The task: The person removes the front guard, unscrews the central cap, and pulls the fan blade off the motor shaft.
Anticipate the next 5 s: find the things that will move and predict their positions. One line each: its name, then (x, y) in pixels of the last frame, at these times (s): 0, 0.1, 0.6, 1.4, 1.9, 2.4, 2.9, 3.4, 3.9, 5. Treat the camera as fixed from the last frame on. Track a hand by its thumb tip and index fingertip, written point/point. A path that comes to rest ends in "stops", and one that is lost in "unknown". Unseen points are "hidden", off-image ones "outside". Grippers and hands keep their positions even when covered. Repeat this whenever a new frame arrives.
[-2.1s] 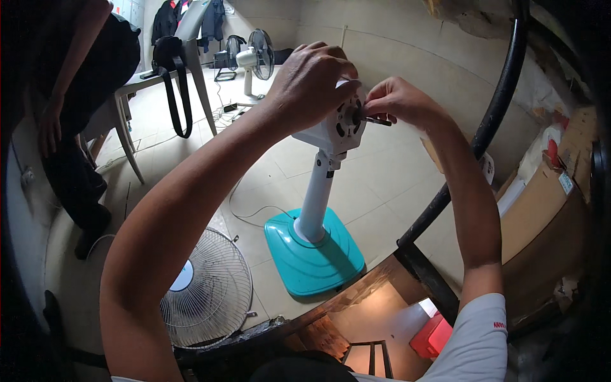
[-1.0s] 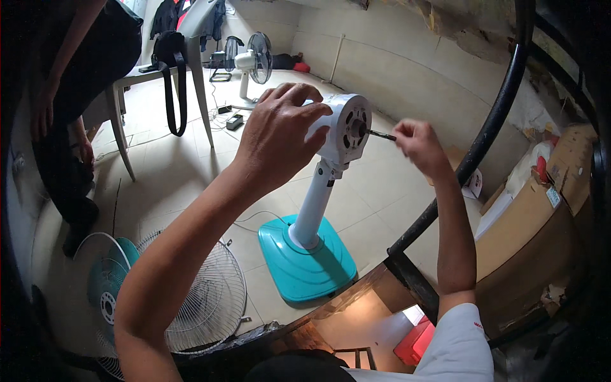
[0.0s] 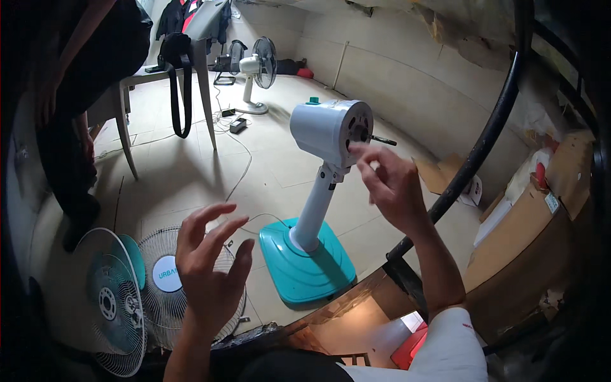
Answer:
left hand: (244, 245)/(244, 219) (231, 266)/(228, 242) (212, 304)/(204, 286) (192, 320)/(184, 305) (193, 314)/(186, 299) (193, 316)/(185, 301) (189, 323)/(181, 309) (186, 326)/(179, 311) (185, 327)/(178, 313) (191, 325)/(182, 310)
right hand: (368, 163)/(364, 160) (379, 114)/(381, 107) (382, 148)/(378, 123) (367, 151)/(365, 149) (420, 139)/(418, 129) (381, 137)/(381, 137) (378, 121)/(386, 121) (387, 142)/(377, 128) (364, 141)/(364, 135) (365, 141)/(364, 135)

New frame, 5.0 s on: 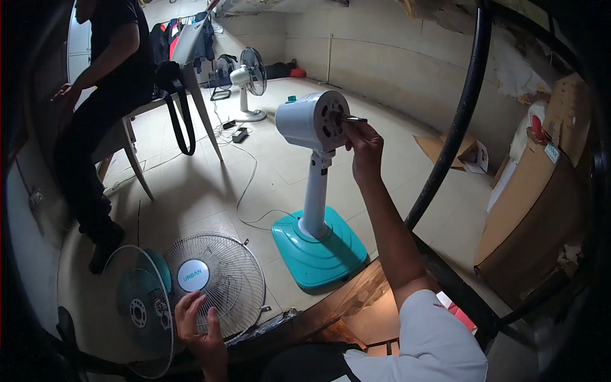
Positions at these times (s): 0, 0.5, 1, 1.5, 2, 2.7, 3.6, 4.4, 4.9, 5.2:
white pedestal fan motor head: (313, 120) (314, 121) (315, 120) (335, 121) (336, 125) (334, 119) (327, 120) (311, 121) stops
left hand: (211, 313)/(203, 299) (206, 316)/(198, 304) (219, 283)/(214, 268) (337, 122)/(344, 111) (335, 120)/(342, 107) (313, 68)/(313, 66) (332, 113)/(335, 100) (281, 59)/(295, 80) (293, 247)/(285, 230) (352, 341)/(368, 326)
right hand: (345, 125)/(344, 120) (350, 122)/(348, 118) (349, 154)/(353, 153) (361, 120)/(361, 119) (360, 122)/(361, 118) (356, 129)/(359, 120) (418, 128)/(406, 133) (347, 219)/(346, 220) (335, 262)/(334, 250) (380, 265)/(378, 261)

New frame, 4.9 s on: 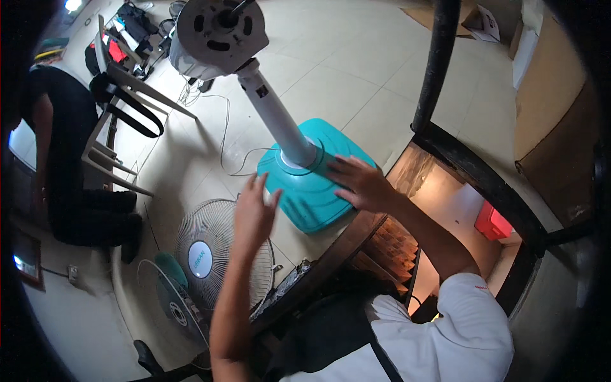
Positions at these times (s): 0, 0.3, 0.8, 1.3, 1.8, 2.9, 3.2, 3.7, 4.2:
left hand: (279, 192)/(264, 174) (381, 283)/(395, 265) (286, 222)/(285, 221) (341, 230)/(333, 208) (351, 252)/(347, 241) (187, 54)/(175, 57) outside/(203, 3) (198, 2)/(207, 2) (156, 27)/(166, 10)
right hand: (338, 190)/(333, 175) (394, 183)/(392, 177) (386, 225)/(385, 220) (429, 198)/(427, 191) (477, 153)/(480, 147) (454, 154)/(465, 146) (453, 153)/(464, 145) (456, 153)/(466, 145) (462, 154)/(469, 144)

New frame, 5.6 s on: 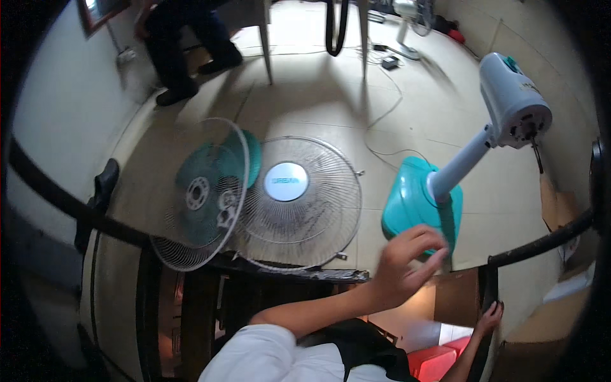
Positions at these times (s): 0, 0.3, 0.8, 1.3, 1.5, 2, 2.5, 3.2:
white rear wire guard: (198, 194) (198, 194) (197, 179) (333, 185) (342, 195) (350, 204) (362, 218) (454, 298)
white plastic lock nut and blade cap: (226, 208) (226, 208) (240, 207) (369, 258) (373, 265) (367, 268) (387, 283) (449, 162)
left hand: (438, 249)/(438, 248) (168, 261)/(148, 257) (177, 250)/(167, 240) (223, 240)/(201, 221) (205, 238)/(194, 217) (344, 289)/(366, 256) (380, 308)/(404, 289) (462, 174)/(464, 163)
right hand: (495, 302)/(500, 302) (439, 282)/(435, 277) (284, 252)/(286, 235) (388, 274)/(382, 249) (396, 280)/(389, 257) (390, 280)/(386, 264) (388, 298)/(390, 278) (453, 370)/(453, 351)

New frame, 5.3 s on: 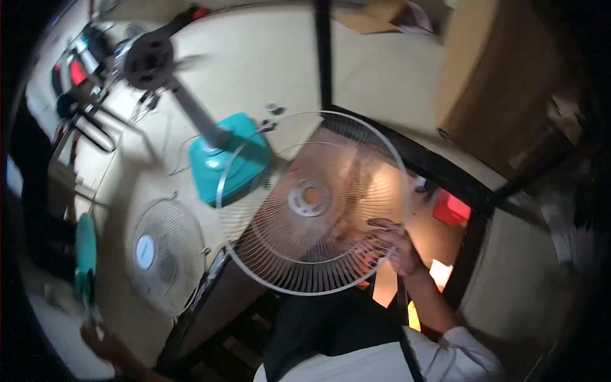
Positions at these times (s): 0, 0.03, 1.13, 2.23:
front wire guard with URBAN badge: (160, 256) (160, 256) (160, 256) (112, 246)
white rear wire guard: (309, 199) (310, 199) (368, 165) (313, 204)
teal fan blade: (86, 272) (83, 264) (395, 176) (341, 205)
left hand: (96, 319)/(90, 317) (91, 320)/(85, 317) (205, 301)/(176, 282) (87, 287)/(80, 275)
right hand: (384, 234)/(372, 221) (382, 237)/(370, 221) (449, 220)/(434, 209) (410, 236)/(392, 235)

